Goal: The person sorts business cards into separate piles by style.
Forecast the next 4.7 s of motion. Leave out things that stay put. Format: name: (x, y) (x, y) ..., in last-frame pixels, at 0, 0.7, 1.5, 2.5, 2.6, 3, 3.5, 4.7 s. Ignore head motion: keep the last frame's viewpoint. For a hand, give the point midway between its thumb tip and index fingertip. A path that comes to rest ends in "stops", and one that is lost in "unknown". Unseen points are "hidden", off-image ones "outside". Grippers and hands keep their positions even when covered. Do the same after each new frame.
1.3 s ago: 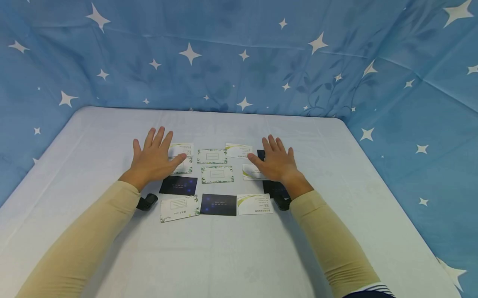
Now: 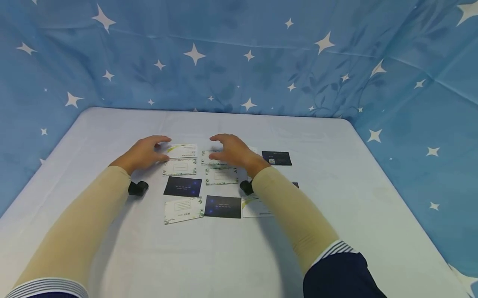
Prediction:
white business card with yellow swoosh: (183, 151) (181, 150) (178, 139) stops
white business card with yellow swoosh: (253, 151) (253, 151) (253, 151) (253, 151) (253, 151) hidden hidden (243, 152)
left hand: (173, 149) (174, 148) (171, 139) (170, 135) (170, 135) (169, 135) (169, 135) (238, 150)
right hand: (213, 147) (196, 148) (192, 139) (190, 135) (191, 134) (206, 131) (226, 135) (257, 153)

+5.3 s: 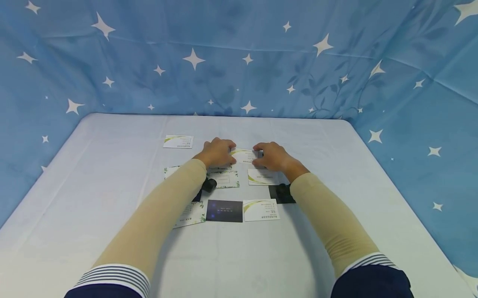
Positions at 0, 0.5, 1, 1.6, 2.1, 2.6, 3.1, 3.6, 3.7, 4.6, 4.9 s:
white business card with yellow swoosh: (243, 156) (243, 153) (244, 153) (239, 146) (219, 141) (193, 139) (181, 139) (177, 141) stops
left hand: (240, 154) (240, 152) (240, 151) (233, 143) (213, 137) (187, 136) (174, 137) (171, 139) stops
right hand: (256, 155) (256, 153) (257, 153) (251, 146) (233, 141) (208, 139) (195, 138) stops

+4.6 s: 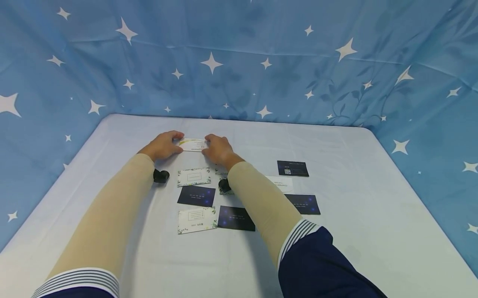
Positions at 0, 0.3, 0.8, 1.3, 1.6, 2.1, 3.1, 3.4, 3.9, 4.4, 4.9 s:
white business card with yellow swoosh: (282, 184) (282, 184) (282, 184) (282, 184) (282, 184) (281, 184) (279, 180) (268, 173) (243, 161) (222, 152) (204, 145)
left hand: (185, 142) (186, 142) (192, 136) (236, 145) (260, 165) (272, 183) (270, 179) (260, 171) (234, 159) (215, 150) (196, 142)
right hand: (207, 143) (207, 143) (212, 138) (258, 156) (282, 173) (292, 183) (290, 179) (284, 172) (259, 160) (239, 150) (220, 142)

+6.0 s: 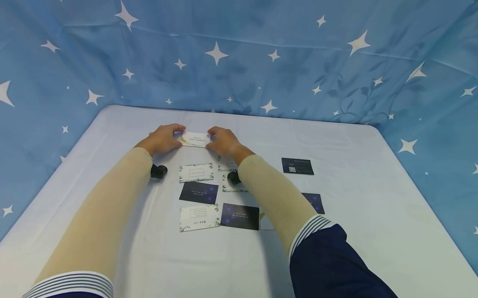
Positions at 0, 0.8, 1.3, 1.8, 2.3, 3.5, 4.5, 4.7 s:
white business card with yellow swoosh: (266, 220) (266, 220) (266, 220) (266, 220) (266, 220) (282, 222) stops
left hand: (186, 136) (186, 132) (219, 140) (251, 187) (268, 215) (271, 217) stops
right hand: (210, 138) (210, 136) (239, 148) (268, 185) (284, 218) (285, 218) stops

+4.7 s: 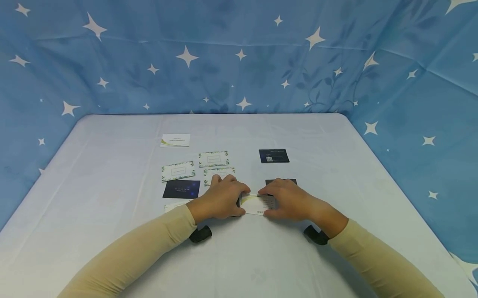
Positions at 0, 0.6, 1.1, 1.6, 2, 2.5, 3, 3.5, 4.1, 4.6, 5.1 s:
white business card with yellow swoosh: (255, 204) (249, 190) (213, 163) (180, 140) (172, 136) (167, 138) (166, 137) (166, 137) stops
left hand: (252, 203) (240, 188) (209, 162) (177, 141) (169, 138) (167, 139) (167, 140) (165, 139) (199, 147) (208, 160) (206, 157)
right hand: (265, 205) (263, 190) (234, 163) (199, 139) (189, 136) (186, 138) (187, 140) (186, 139) (221, 146) (227, 158) (226, 157)

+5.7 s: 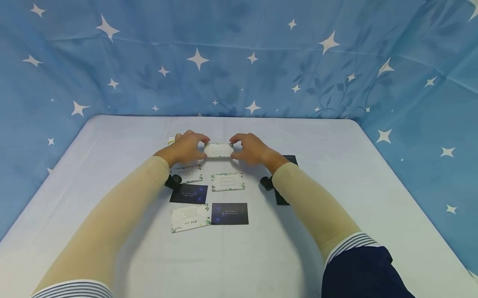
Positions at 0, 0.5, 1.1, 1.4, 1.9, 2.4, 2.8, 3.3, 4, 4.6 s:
white business card with green leaf border: (228, 181) (228, 181) (228, 181) (228, 181) (228, 181) (227, 181) (224, 165) (217, 146) stops
left hand: (212, 149) (209, 142) (210, 141) (215, 152) (222, 181) (222, 181) (218, 164) (212, 145) (209, 142) (210, 141)
right hand: (233, 149) (231, 142) (231, 142) (233, 148) (236, 179) (243, 181) (239, 165) (232, 145) stops

